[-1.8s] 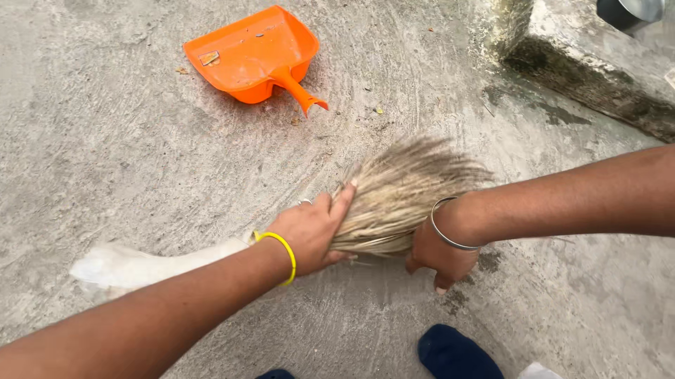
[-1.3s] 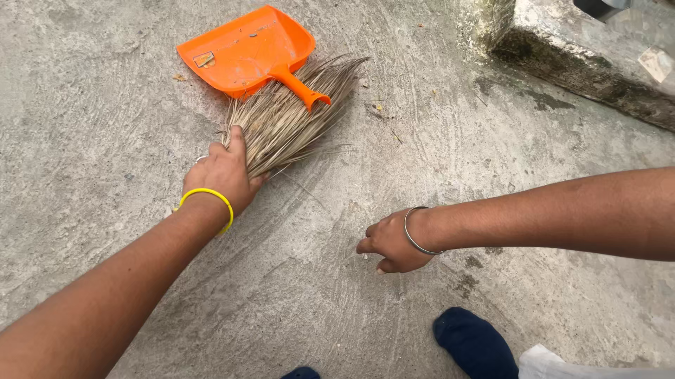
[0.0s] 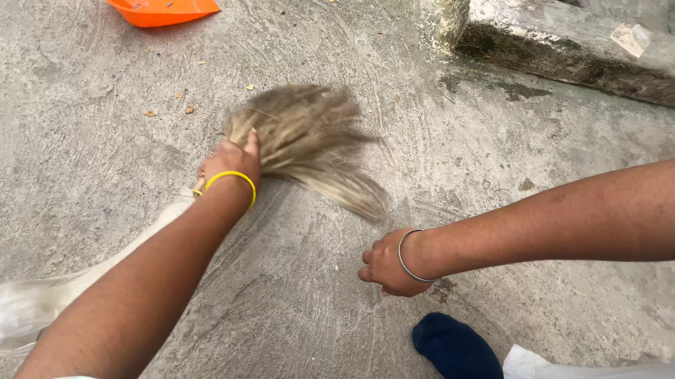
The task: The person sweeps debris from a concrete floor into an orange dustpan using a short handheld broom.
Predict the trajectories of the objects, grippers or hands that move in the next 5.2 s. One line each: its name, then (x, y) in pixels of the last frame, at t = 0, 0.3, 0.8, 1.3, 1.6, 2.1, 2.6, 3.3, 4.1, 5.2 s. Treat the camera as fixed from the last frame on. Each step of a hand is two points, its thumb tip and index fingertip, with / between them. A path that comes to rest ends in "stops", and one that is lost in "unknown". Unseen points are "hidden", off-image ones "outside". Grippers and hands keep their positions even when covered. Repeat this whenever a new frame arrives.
short straw broom with plastic-wrapped handle: (219, 174) (295, 158) (290, 123) (266, 147) (305, 125) (482, 206) (335, 154) (332, 192) (313, 263) (234, 193)
left hand: (239, 169)/(251, 132) (330, 170)/(337, 106) (325, 130)/(311, 74) (303, 144)/(278, 107) (302, 90)/(313, 102) (298, 202)/(273, 146) (263, 234)/(254, 155) (248, 249)/(222, 169) (228, 263)/(176, 208) (31, 302)/outside
right hand: (385, 295)/(369, 275) (385, 229)/(345, 203) (415, 196)/(384, 178) (364, 216)/(370, 201) (291, 104)/(297, 102) (464, 191)/(537, 184) (316, 158)/(350, 124) (314, 202)/(352, 151) (300, 268)/(332, 216) (202, 185)/(218, 194)

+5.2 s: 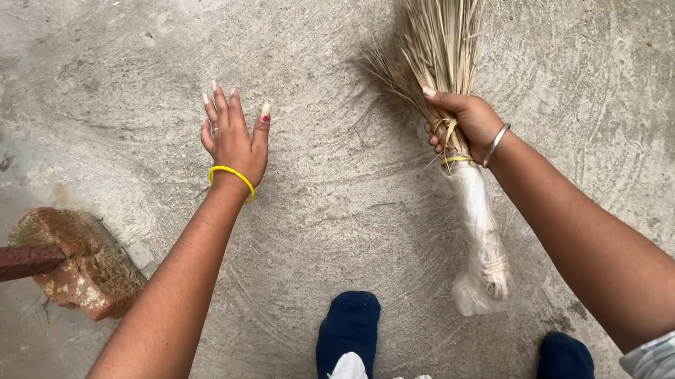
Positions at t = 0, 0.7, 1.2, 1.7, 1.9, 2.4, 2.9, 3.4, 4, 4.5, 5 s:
short straw broom with plastic-wrapped handle: (449, 118) (340, 146) (279, 133) (222, 164) (197, 130) (162, 188) (157, 115) (111, 67) (103, 59) (118, 129) (63, 127)
left hand: (267, 110)/(234, 89) (192, 130)/(169, 114) (172, 153)/(155, 143) (159, 145)/(128, 131) (139, 136)/(92, 111) (19, 78)/outside (65, 119)/(20, 116) (28, 145)/outside outside outside outside
right hand: (431, 95)/(431, 111) (323, 128)/(320, 144) (254, 116)/(265, 130) (207, 150)/(212, 173) (183, 113)/(185, 140) (141, 195)/(159, 212) (136, 111)/(149, 126) (89, 49)/(106, 72) (82, 32)/(92, 51) (106, 126)/(113, 139) (45, 128)/(63, 125)

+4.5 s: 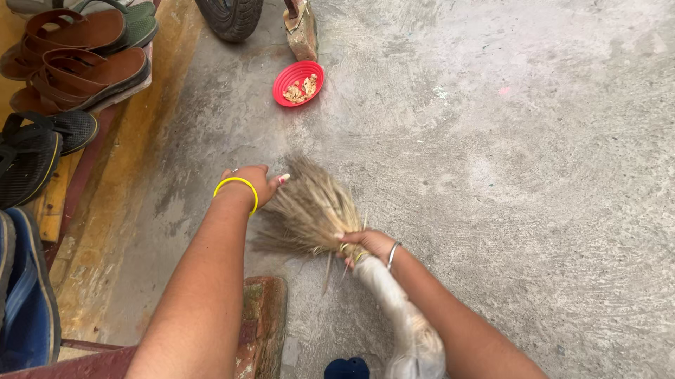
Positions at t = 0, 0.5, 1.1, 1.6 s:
short straw broom with plastic-wrapped handle: (346, 242) (317, 226) (351, 168) (251, 191)
left hand: (282, 179)/(261, 174) (311, 107)/(298, 96) (309, 85)/(298, 76) (246, 132)/(233, 126)
right hand: (341, 239)/(337, 244) (308, 228)/(317, 218) (342, 162)/(349, 159) (254, 185)/(255, 192)

